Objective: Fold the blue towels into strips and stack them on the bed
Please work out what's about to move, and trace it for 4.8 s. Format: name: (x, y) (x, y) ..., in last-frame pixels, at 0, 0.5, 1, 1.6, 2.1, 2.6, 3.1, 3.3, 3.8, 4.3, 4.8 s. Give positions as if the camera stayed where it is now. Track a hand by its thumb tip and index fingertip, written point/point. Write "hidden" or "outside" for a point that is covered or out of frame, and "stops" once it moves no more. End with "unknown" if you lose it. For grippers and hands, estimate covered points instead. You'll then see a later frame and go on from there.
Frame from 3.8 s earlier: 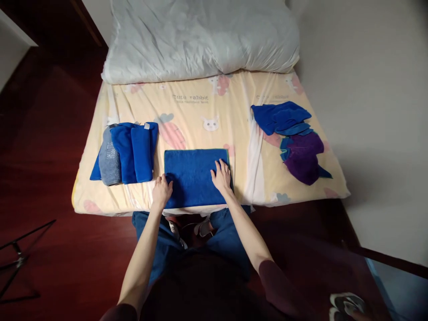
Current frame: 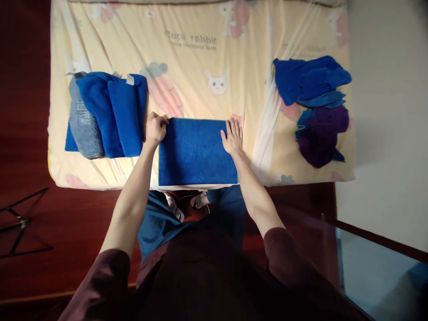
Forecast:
blue towel with green trim: (198, 152) (198, 154) (198, 152) (199, 156) (199, 161) (199, 158) (198, 156) (199, 156) (199, 154) (199, 143) (199, 143)
left hand: (167, 123)/(168, 122) (166, 128)/(169, 124) (160, 172)/(158, 169) (163, 183)/(159, 179) (162, 195)/(160, 190) (162, 179)/(161, 174) (162, 124)/(160, 125) (161, 122)/(159, 122) (167, 126)/(164, 123) (165, 107)/(164, 107) (187, 125)/(181, 112)
right hand: (223, 132)/(227, 120) (222, 132)/(227, 120) (238, 165)/(238, 162) (235, 183)/(236, 178) (240, 185)/(240, 182) (235, 177)/(236, 174) (230, 126)/(231, 129) (233, 124)/(233, 128) (231, 125)/(232, 123) (234, 109)/(234, 111) (210, 129)/(212, 116)

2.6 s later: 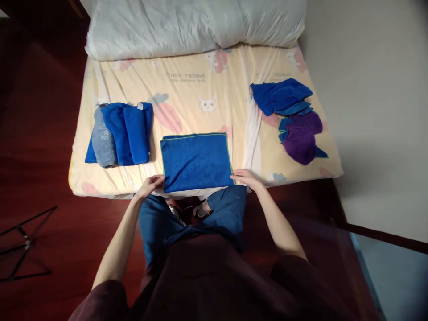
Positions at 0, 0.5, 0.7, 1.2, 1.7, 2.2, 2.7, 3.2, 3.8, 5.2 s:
blue towel with green trim: (197, 161) (197, 162) (197, 162) (198, 161) (197, 151) (197, 151) (197, 149) (197, 152) (197, 156) (195, 155)
left hand: (166, 179)/(165, 177) (165, 137)/(164, 138) (164, 135)/(163, 136) (169, 138)/(167, 136) (168, 124)/(167, 124) (185, 136)/(181, 126) (194, 167)/(199, 157) (177, 185)/(185, 180) (164, 182)/(170, 175) (161, 177)/(163, 176)
right hand: (230, 176)/(231, 174) (223, 135)/(224, 138) (225, 134)/(225, 136) (223, 135)/(224, 133) (223, 122)/(225, 123) (205, 138)/(206, 128) (201, 168)/(193, 156) (216, 184)/(207, 178) (226, 179)/(221, 172) (230, 174)/(228, 171)

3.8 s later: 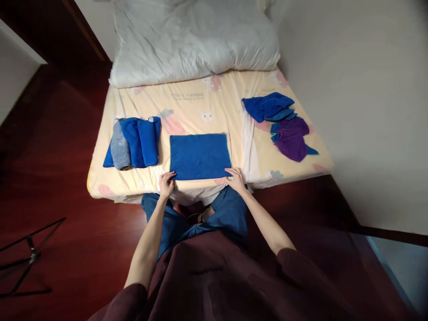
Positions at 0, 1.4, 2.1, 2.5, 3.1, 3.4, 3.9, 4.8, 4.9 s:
left hand: (171, 180)/(177, 175) (169, 176)/(171, 175) (166, 174)/(168, 175) (166, 173)/(168, 175) (175, 186)/(178, 178) (182, 183)/(185, 173) (171, 177)/(177, 169) (170, 175)/(169, 173) (170, 175)/(169, 174)
right hand: (227, 176)/(223, 170) (231, 172)/(229, 170) (231, 167)/(230, 169) (230, 166)/(230, 169) (231, 175)/(228, 170) (221, 178)/(213, 171) (227, 171)/(220, 164) (232, 174)/(227, 169) (231, 174)/(227, 169)

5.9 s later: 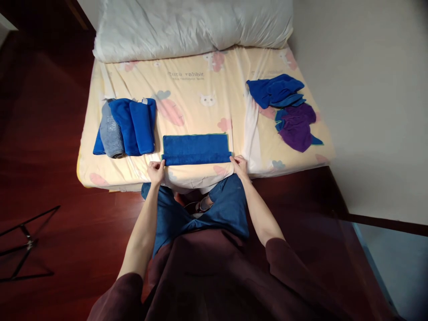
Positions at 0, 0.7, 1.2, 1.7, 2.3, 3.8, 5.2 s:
blue towel with green trim: (197, 149) (196, 150) (195, 153) (195, 156) (195, 156) (195, 162) (195, 163)
left hand: (163, 160)/(163, 164) (171, 168)/(174, 157) (166, 169)/(171, 159) (165, 166)/(164, 162) (162, 163)/(161, 167) (166, 175)/(171, 165) (161, 164)/(157, 164)
right hand: (231, 156)/(231, 162) (227, 165)/(224, 155) (229, 166)/(222, 157) (230, 168)/(225, 160) (230, 159)/(231, 164) (230, 168)/(223, 161) (229, 158)/(230, 159)

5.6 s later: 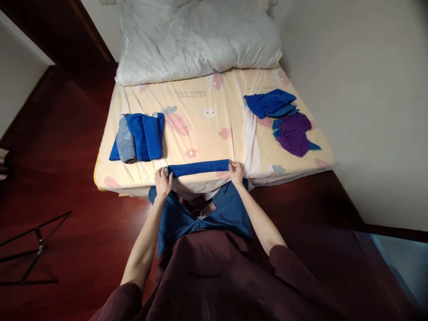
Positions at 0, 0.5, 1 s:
left hand: (172, 173)/(168, 167) (182, 178)/(181, 167) (177, 168)/(180, 164)
right hand: (230, 163)/(231, 162) (214, 171)/(211, 162) (226, 167)/(227, 168)

